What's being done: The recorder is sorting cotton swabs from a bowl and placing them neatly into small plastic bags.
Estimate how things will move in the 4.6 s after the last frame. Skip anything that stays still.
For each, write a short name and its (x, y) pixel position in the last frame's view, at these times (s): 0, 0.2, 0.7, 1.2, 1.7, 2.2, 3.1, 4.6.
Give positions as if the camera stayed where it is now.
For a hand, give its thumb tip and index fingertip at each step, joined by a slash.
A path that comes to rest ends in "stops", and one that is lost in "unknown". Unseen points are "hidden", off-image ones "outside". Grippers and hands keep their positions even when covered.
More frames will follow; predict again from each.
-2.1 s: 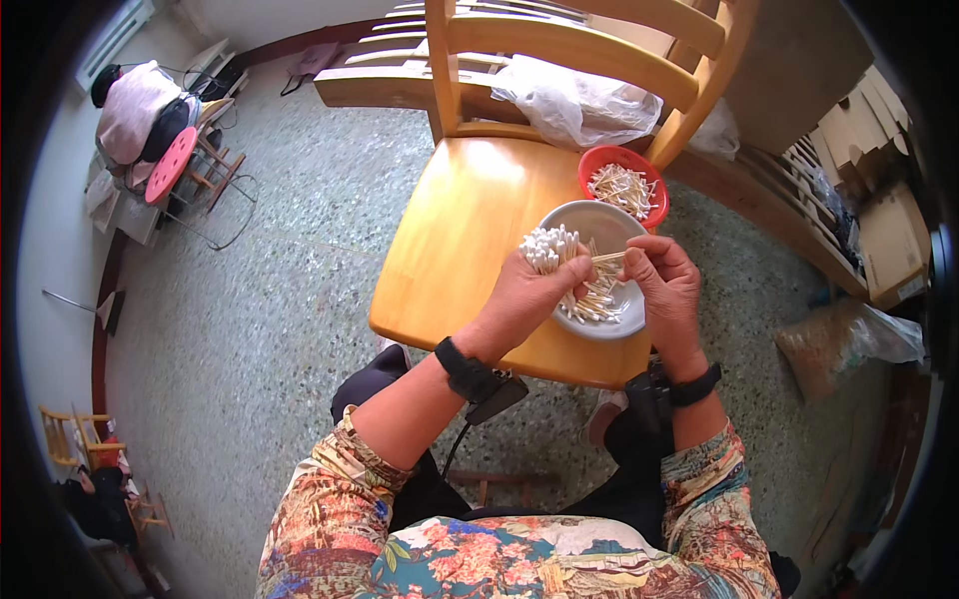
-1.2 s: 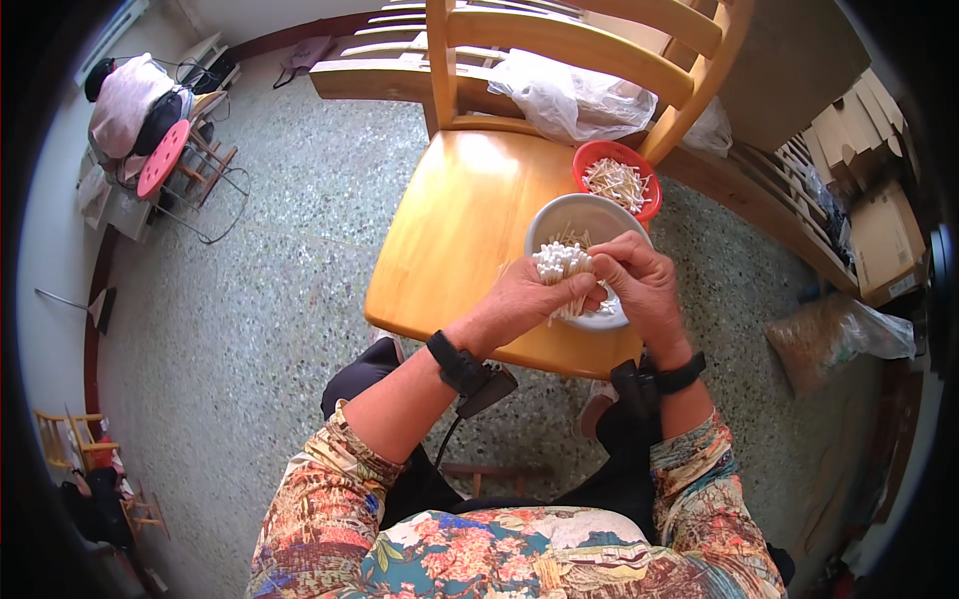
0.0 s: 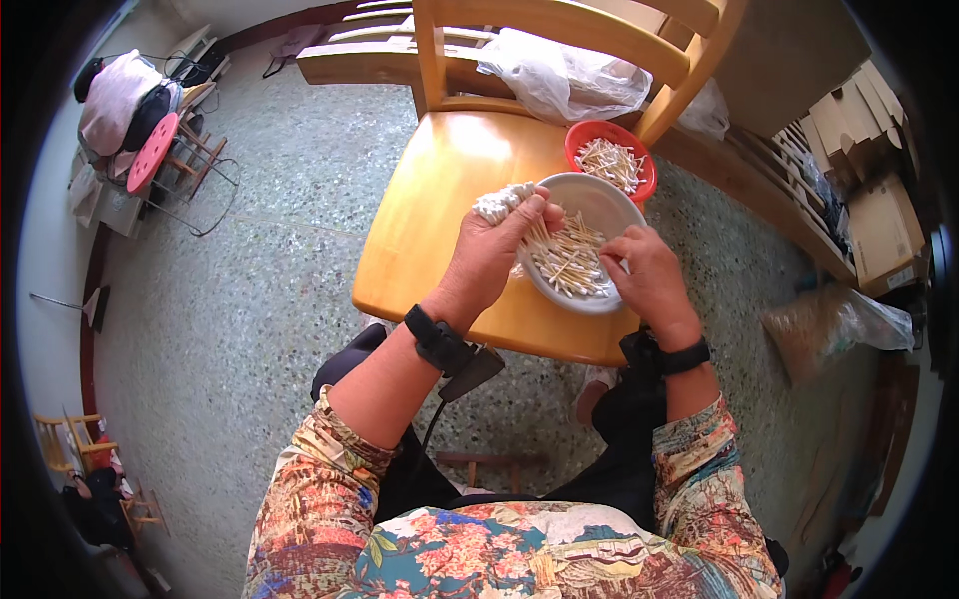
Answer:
bundle of cotton swabs: (512, 210) (519, 215) (520, 213) (524, 214) (523, 213) (525, 216) (538, 231) (544, 266)
left hand: (539, 202)/(549, 199) (545, 207)/(554, 204) (547, 206)/(555, 201) (552, 209)/(559, 204) (554, 207)/(561, 203) (559, 213)/(565, 206) (574, 237)/(575, 234) (586, 282)/(594, 257)
right hand: (611, 253)/(609, 247) (590, 263)/(586, 254) (597, 262)/(596, 260) (596, 247)/(595, 242) (600, 234)/(602, 229) (584, 245)/(582, 234) (602, 238)/(608, 225) (571, 333)/(543, 243)

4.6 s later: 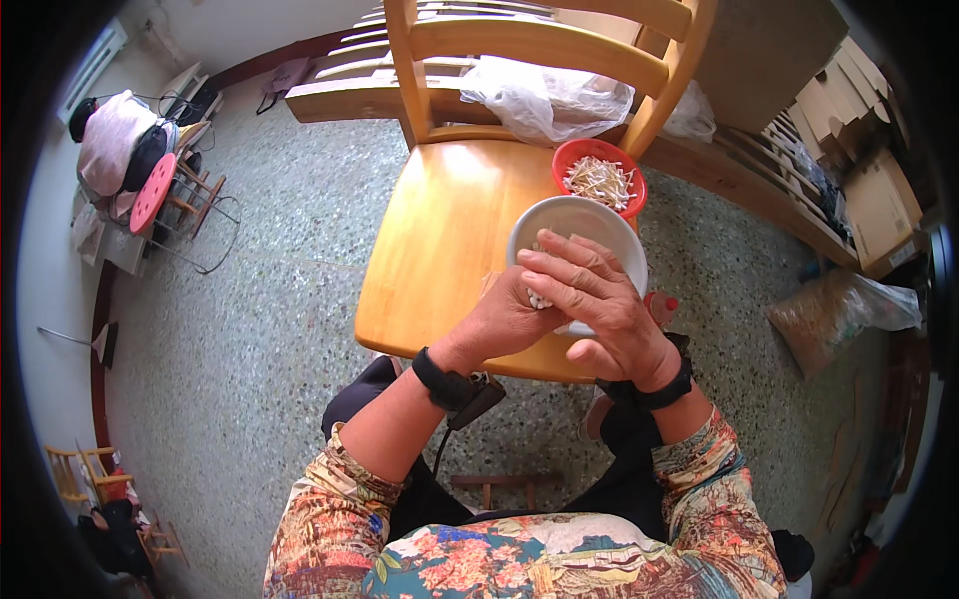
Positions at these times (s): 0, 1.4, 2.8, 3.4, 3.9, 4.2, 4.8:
bundle of cotton swabs: (538, 294) (507, 253) (525, 255) (523, 258) (538, 277) (529, 270) (513, 252)
few cotton swabs: hidden hidden (571, 255) (576, 259) (594, 262) (588, 271) hidden
left hand: (580, 307)/(586, 281) (528, 236)/(538, 232) (557, 249)/(564, 248) (565, 258)/(568, 257) (575, 283)/(576, 286) (566, 265)/(571, 272) (543, 247)/(550, 247)
right hand: (563, 362)/(532, 275) (590, 270)/(591, 271) (585, 268)/(586, 259) (586, 270)/(589, 258) (593, 266)/(597, 251) (608, 250)/(603, 242) (609, 241)/(604, 234)

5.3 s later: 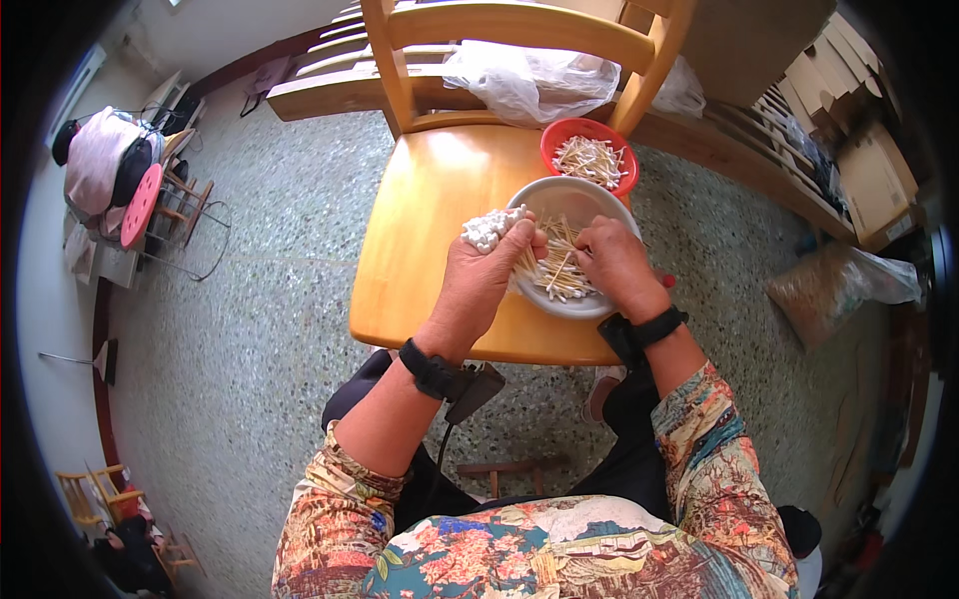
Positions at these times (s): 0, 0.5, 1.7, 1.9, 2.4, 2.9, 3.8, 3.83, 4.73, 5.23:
bundle of cotton swabs: (501, 237) (496, 234) (483, 225) (495, 220) (507, 210) (515, 201) (499, 229) (499, 230) (507, 234) (525, 259)
few cotton swabs: hidden hidden hidden hidden hidden hidden (558, 235) (557, 236) (564, 238) (591, 240)
left hand: (526, 226)/(532, 221) (524, 224)/(534, 228) (509, 210)/(521, 218) (517, 212)/(529, 217) (527, 204)/(537, 218) (533, 203)/(536, 200) (533, 221)/(542, 224) (535, 224)/(543, 225) (540, 226)/(551, 233) (563, 259)/(566, 262)
right hand: (577, 254)/(582, 250) (581, 247)/(587, 246) (580, 254)/(579, 249) (586, 244)/(586, 240) (609, 214)/(608, 213) (619, 200)/(616, 193) (567, 242)/(568, 230) (567, 243)/(568, 231) (574, 246)/(578, 235) (582, 250)/(586, 239)

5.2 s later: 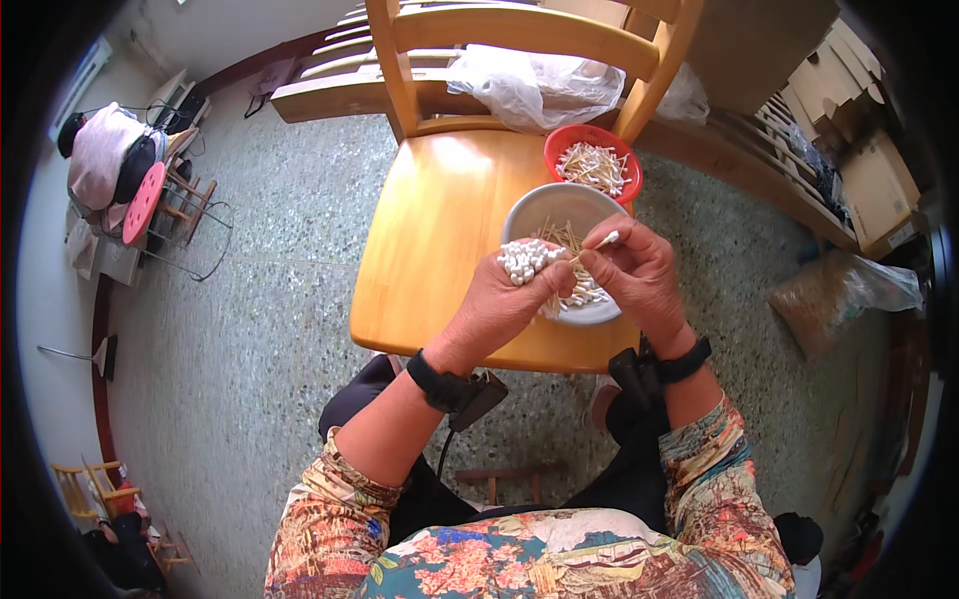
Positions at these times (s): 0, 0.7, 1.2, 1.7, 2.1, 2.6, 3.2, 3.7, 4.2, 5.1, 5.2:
bundle of cotton swabs: (529, 265) (530, 260) (533, 268) (522, 263) (490, 250) (491, 248) (494, 245) (512, 251) (520, 253) (518, 263) (527, 270)
few cotton swabs: (595, 247) (578, 259) hidden hidden hidden hidden hidden hidden hidden hidden hidden
few cotton swabs: hidden hidden hidden hidden hidden hidden hidden (559, 242) (563, 242) (586, 249) (588, 250)
left hand: (567, 266)/(570, 269) (562, 258)/(564, 265) (572, 277)/(572, 266) (538, 240)/(554, 240) (503, 223)/(514, 221) (511, 227)/(518, 223) (515, 228)/(521, 223) (550, 251)/(552, 246) (559, 257)/(556, 244) (553, 261)/(555, 263) (566, 273)/(568, 278)
right hand: (586, 257)/(590, 246) (593, 244)/(589, 244) (571, 272)/(571, 234) (603, 241)/(589, 237) (587, 265)/(584, 262) (584, 261)/(585, 259) (585, 263)/(586, 261) (561, 263)/(563, 253) (570, 262)/(571, 250) (599, 249)/(598, 231) (595, 248)/(595, 229)

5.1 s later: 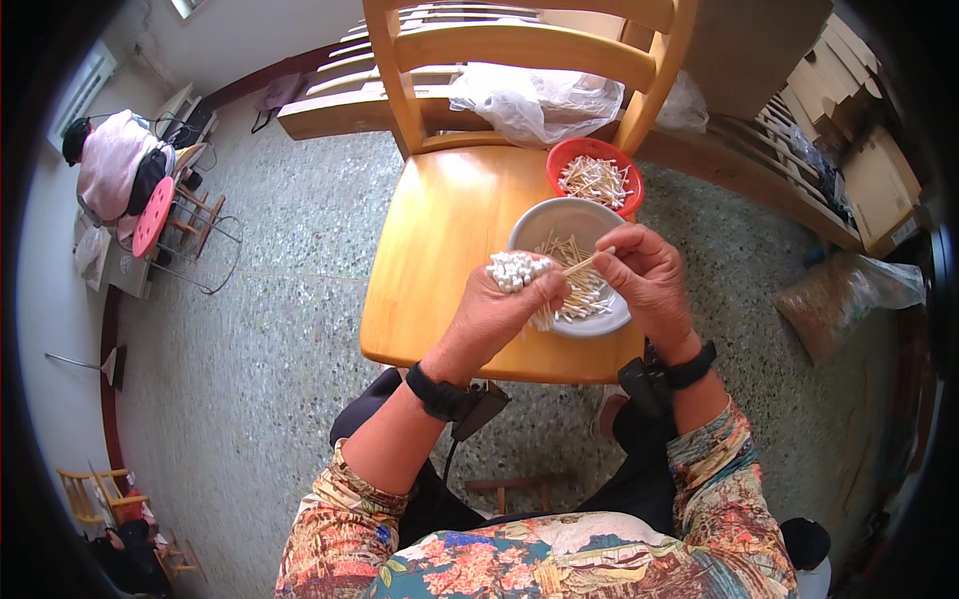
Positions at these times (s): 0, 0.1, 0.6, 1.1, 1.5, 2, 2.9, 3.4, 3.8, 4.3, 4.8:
bundle of cotton swabs: (521, 277) (530, 284) (526, 280) (531, 282) (503, 261) (496, 259) (501, 254) (504, 256) (509, 259) (528, 274) (530, 332)
few cotton swabs: (587, 262) (589, 263) (575, 285) hidden hidden hidden hidden hidden hidden hidden hidden
few cotton swabs: hidden hidden hidden hidden hidden hidden (570, 283) (577, 292) (573, 294) (587, 257) (575, 327)
left hand: (555, 275)/(558, 276) (568, 286)/(571, 291) (555, 266)/(562, 278) (564, 286)/(568, 281) (526, 249)/(532, 237) (523, 248)/(530, 239) (532, 249)/(538, 237) (537, 255)/(539, 241) (546, 262)/(546, 246) (560, 274)/(561, 263) (561, 324)/(574, 315)
right hand: (600, 262)/(599, 244) (597, 262)/(596, 242) (594, 262)/(583, 260) (583, 269)/(574, 262) (593, 273)/(596, 270) (591, 269)/(592, 267) (574, 279)/(566, 281) (570, 291)/(567, 288) (574, 287)/(568, 295) (585, 265)/(585, 251) (586, 300)/(583, 283)

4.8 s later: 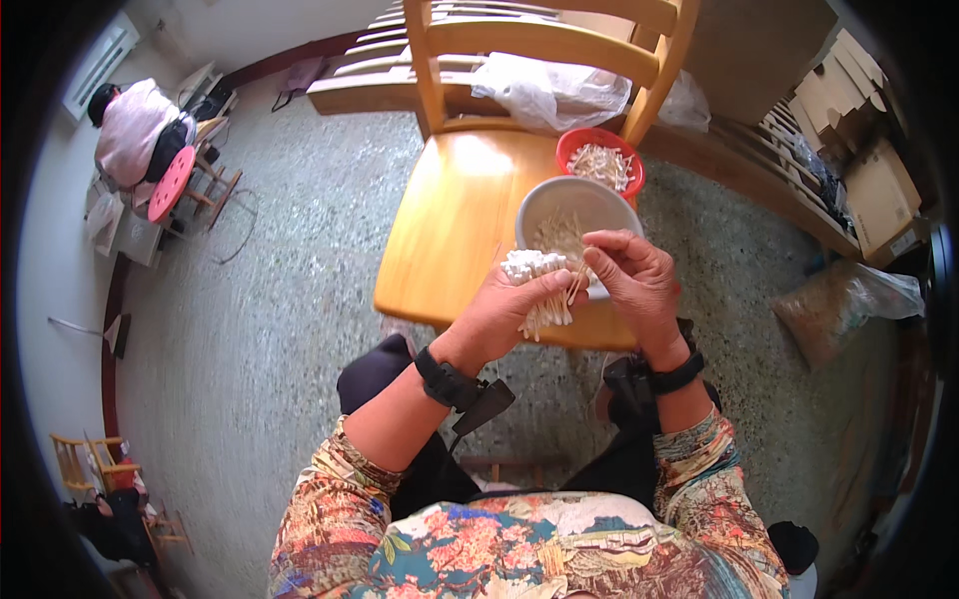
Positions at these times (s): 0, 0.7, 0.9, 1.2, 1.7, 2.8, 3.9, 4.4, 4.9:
bundle of cotton swabs: (538, 280) (532, 519) (533, 531) (523, 536) (509, 464) (533, 458) (533, 468) (540, 462) (540, 465)
left hand: (566, 273)/(578, 269) (558, 539)/(569, 524) (555, 558)/(567, 541) (555, 550)/(576, 521) (535, 493)/(554, 454) (554, 485)/(577, 467) (531, 468)/(547, 419) (539, 498)/(549, 429) (547, 497)/(559, 438)
right hand: (589, 255)/(587, 240) (566, 557)/(528, 483) (578, 587)/(528, 522) (544, 584)/(518, 523) (511, 490)/(504, 465) (527, 484)/(521, 476) (519, 473)/(502, 461) (520, 466)/(509, 447) (513, 473)/(503, 452)

